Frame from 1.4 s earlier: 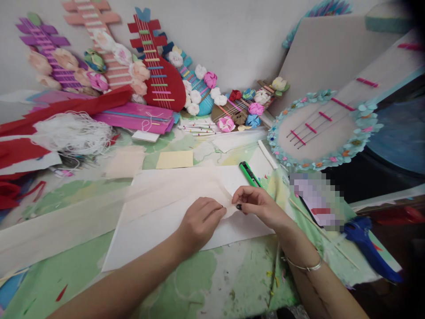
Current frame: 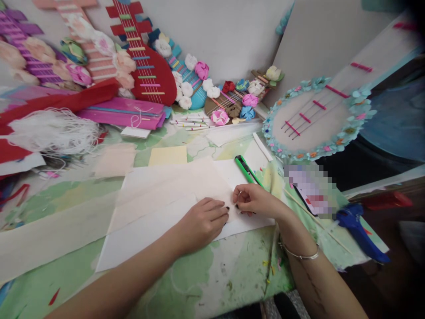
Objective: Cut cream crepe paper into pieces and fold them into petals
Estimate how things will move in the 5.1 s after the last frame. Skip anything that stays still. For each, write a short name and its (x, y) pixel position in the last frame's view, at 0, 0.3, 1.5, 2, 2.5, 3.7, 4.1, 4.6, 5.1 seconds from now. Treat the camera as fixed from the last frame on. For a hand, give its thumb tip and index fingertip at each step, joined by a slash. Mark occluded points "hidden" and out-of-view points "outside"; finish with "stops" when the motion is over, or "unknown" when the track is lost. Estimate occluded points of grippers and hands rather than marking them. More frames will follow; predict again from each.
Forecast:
left hand: (226, 222)/(232, 221) (225, 222)/(231, 220) (227, 231)/(229, 216) (227, 232)/(226, 218) (227, 231)/(226, 218) (223, 222)/(225, 222) (224, 227)/(225, 206) (221, 230)/(224, 219) (199, 173)/(200, 176)
right hand: (243, 207)/(236, 204) (244, 208)/(238, 206) (238, 199)/(233, 195) (236, 200)/(234, 196) (236, 200)/(233, 200) (233, 192)/(233, 193) stops

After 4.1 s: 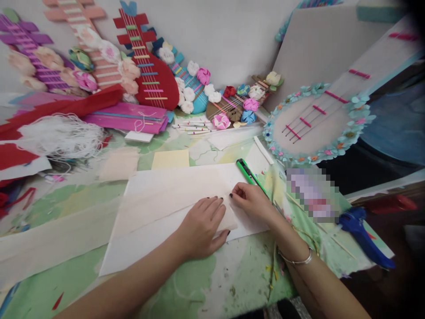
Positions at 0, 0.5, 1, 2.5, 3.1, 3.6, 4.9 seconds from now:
green utility knife: (250, 176) (250, 176) (250, 176) (250, 176) (250, 176) (250, 176) (212, 185)
long cream crepe paper strip: (121, 215) (120, 215) (117, 217) (112, 225) (112, 224) (109, 225) (92, 235)
left hand: (227, 231)/(227, 210) (224, 234)/(227, 223) (202, 177)/(203, 180) (209, 203)/(209, 204) (206, 210)/(210, 205) (200, 212)/(196, 217) (202, 202)/(206, 205)
right hand: (234, 195)/(234, 199) (236, 194)/(236, 198) (237, 196)/(237, 200) (220, 198)/(213, 199) (223, 203)/(211, 200) (230, 201)/(217, 199) (209, 201)/(215, 187)

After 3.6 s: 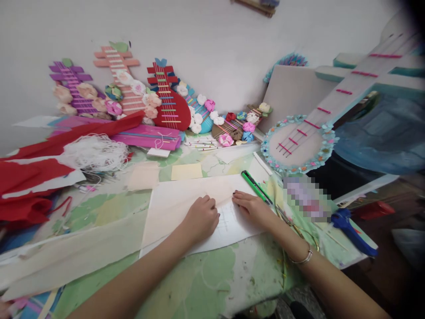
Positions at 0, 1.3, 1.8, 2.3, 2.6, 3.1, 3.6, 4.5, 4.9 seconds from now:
green utility knife: (256, 187) (229, 189) (240, 198) (244, 206) (269, 196) (263, 187) (255, 186) (255, 186) (250, 188)
left hand: (218, 213)/(214, 219) (225, 201)/(225, 206) (245, 225)/(245, 216) (243, 238)/(242, 225) (223, 208)/(225, 212) (225, 189)/(222, 189) (224, 187)/(225, 184) (219, 184)/(225, 186) (217, 184)/(226, 186)
right hand: (241, 204)/(230, 203) (230, 200)/(232, 190) (240, 201)/(236, 203) (250, 194)/(239, 205) (265, 187)/(261, 189) (265, 192)/(260, 188) (262, 187)/(254, 185) (261, 186)/(253, 185) (255, 188)/(247, 186)

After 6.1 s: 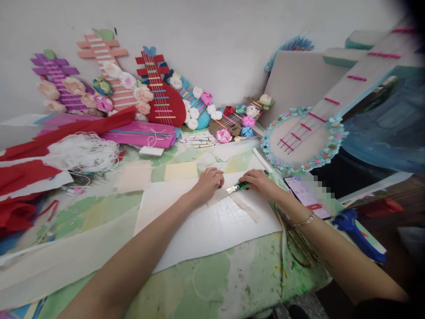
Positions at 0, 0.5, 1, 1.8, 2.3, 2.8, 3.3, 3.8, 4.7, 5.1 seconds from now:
green utility knife: (243, 184) (243, 184) (243, 186) (247, 185) (248, 199) (246, 199) (249, 214) (251, 217) (257, 232) (264, 237)
long cream crepe paper strip: (136, 230) (137, 229) (138, 228) (140, 227) (136, 233) (132, 228) (129, 229) (127, 233) stops
left hand: (217, 183)/(223, 186) (223, 185)/(225, 191) (223, 186)/(226, 192) (222, 184)/(227, 190) (224, 204)/(233, 205) (220, 196)/(228, 189) (221, 207)/(229, 198) (222, 214)/(231, 207) (223, 220)/(233, 211) (224, 221)/(233, 211)
right hand: (248, 183)/(239, 182) (248, 182)/(238, 182) (249, 184)/(240, 183) (253, 182)/(243, 180) (252, 197)/(241, 196) (246, 199)/(235, 197) (251, 214)/(239, 208) (255, 213)/(242, 211) (260, 232)/(243, 225) (264, 237)/(248, 231)

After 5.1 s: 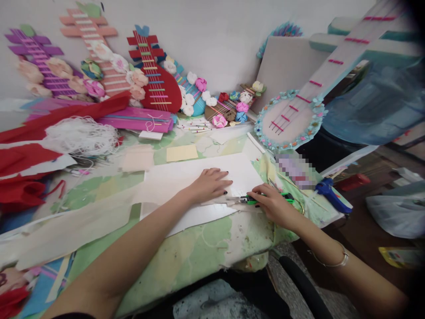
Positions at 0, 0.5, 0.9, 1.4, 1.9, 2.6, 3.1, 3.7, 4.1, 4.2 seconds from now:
green utility knife: (259, 199) (261, 203) (260, 205) (255, 203) (257, 206) (258, 204) (258, 203) (258, 204) (254, 194) (249, 188)
left hand: (225, 191)/(232, 183) (225, 192)/(232, 183) (224, 191)/(232, 183) (224, 189)/(229, 182) (223, 188)/(229, 182) (201, 184)/(202, 179) (209, 177)/(210, 178) (224, 194)/(229, 189) (218, 184)/(223, 182) (215, 182)/(219, 180)
right hand: (259, 199)/(246, 196) (263, 203)/(249, 199) (263, 206)/(250, 202) (254, 203)/(243, 199) (257, 208)/(246, 201) (263, 206)/(250, 200) (264, 205)/(250, 199) (262, 207)/(249, 200) (256, 196)/(244, 192) (251, 190)/(239, 187)

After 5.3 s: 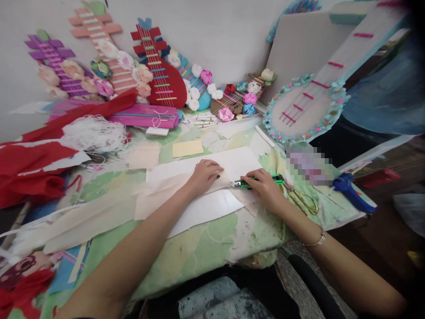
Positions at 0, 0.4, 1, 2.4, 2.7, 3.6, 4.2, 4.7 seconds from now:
green utility knife: (252, 182) (250, 182) (250, 181) (249, 184) (249, 186) (249, 189) (253, 194) (255, 195)
left hand: (217, 174)/(224, 172) (211, 171)/(218, 169) (209, 167)/(215, 167) (217, 178)/(221, 179) (216, 184)/(222, 179) unknown
right hand: (252, 183)/(239, 179) (250, 183)/(238, 179) (249, 181)/(238, 178) (248, 187)/(235, 183) (249, 187)/(236, 184) (249, 190)/(236, 188) (256, 195)/(240, 191) (256, 197)/(242, 195)

